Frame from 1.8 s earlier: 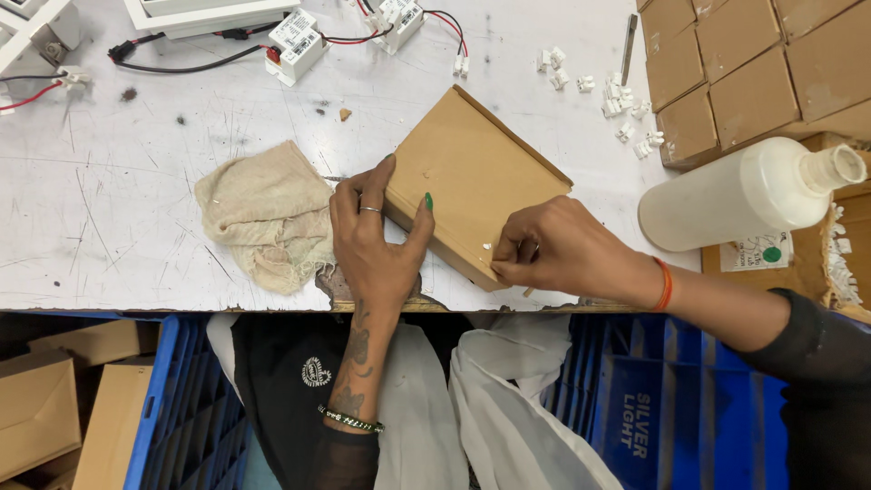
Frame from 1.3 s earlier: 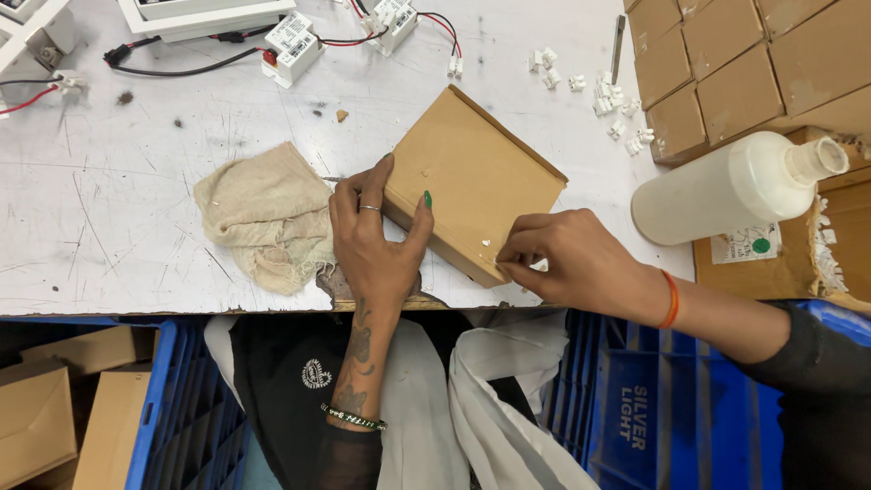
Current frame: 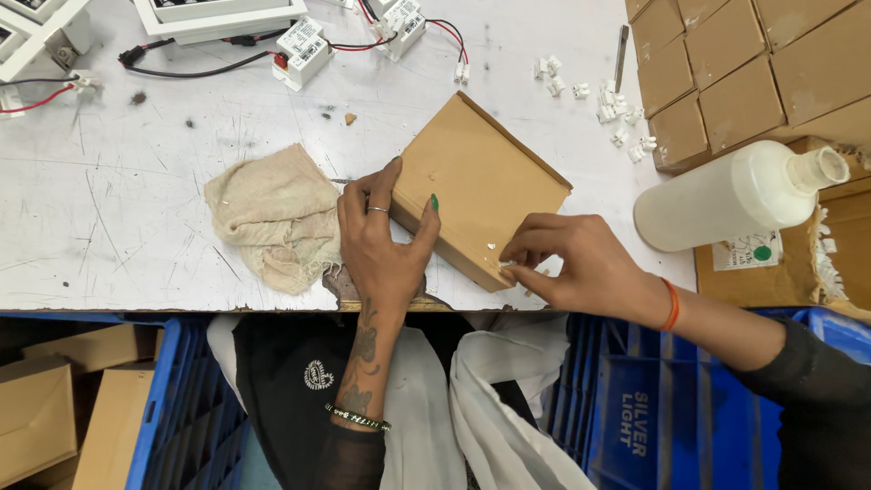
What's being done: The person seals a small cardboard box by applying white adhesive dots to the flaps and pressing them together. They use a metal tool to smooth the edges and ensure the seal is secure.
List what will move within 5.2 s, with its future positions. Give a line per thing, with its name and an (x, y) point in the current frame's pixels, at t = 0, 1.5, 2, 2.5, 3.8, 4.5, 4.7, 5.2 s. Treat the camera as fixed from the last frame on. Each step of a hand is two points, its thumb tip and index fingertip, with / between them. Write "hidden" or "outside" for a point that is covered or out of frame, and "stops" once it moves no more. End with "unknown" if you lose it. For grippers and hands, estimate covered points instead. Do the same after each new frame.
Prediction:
small flat brown cardboard box: (476, 188) (469, 190) (470, 191) (471, 192) (472, 192) (474, 201) (466, 206) (459, 208)
left hand: (432, 204)/(396, 162) (411, 193)/(379, 148) (411, 193)/(380, 150) (414, 194)/(382, 150) (412, 185)/(374, 137) (416, 196)/(376, 137) (409, 196)/(372, 139) (396, 194)/(369, 143)
right hand: (511, 267)/(511, 263) (484, 264)/(479, 260) (482, 276)/(487, 266) (482, 274)/(488, 266) (501, 266)/(489, 262) (533, 353)/(509, 344) (552, 216)/(533, 207) (627, 19)/(634, 10)

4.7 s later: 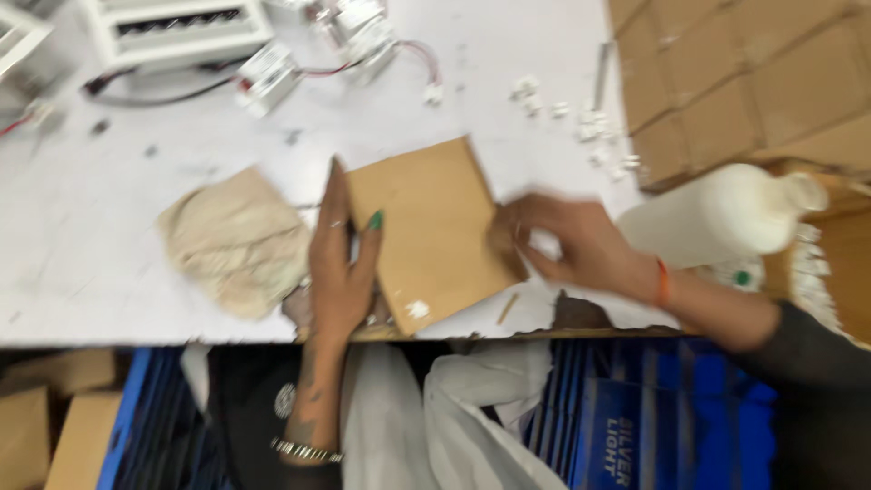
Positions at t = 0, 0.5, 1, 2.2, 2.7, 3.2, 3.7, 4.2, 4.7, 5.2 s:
slim metal utility knife: (600, 76) (600, 76) (608, 52) (457, 181) (483, 194) (474, 238) (458, 257) (497, 233) (461, 244) (627, 180)
left hand: (375, 221)/(336, 165) (361, 219)/(332, 169) (364, 215)/(333, 169) (447, 246)/(455, 252) (484, 257)/(481, 296) (336, 226)/(337, 225) (389, 216)/(363, 173) stops
right hand: (522, 242)/(502, 232) (601, 39)/(608, 30) (607, 53)/(606, 41) (461, 231)/(435, 174) (477, 204)/(459, 227) (468, 242)/(453, 253) (456, 261)/(434, 243) (496, 239)/(467, 205) (464, 254)/(451, 234) (574, 191)/(576, 184)

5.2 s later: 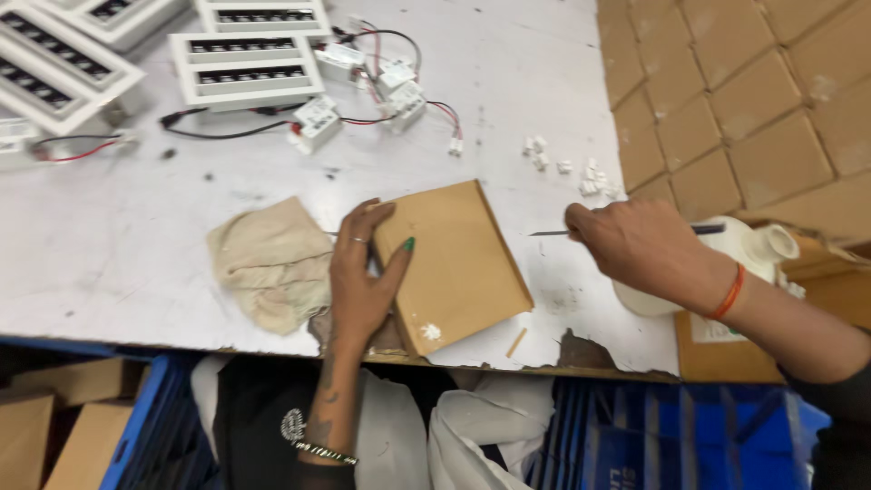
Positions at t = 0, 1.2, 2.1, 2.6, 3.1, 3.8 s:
slim metal utility knife: (626, 230) (582, 255) (499, 301) stops
right hand: (579, 237)/(580, 231) (539, 269)/(534, 268) (456, 317)/(454, 313) (455, 319)/(447, 313) stops

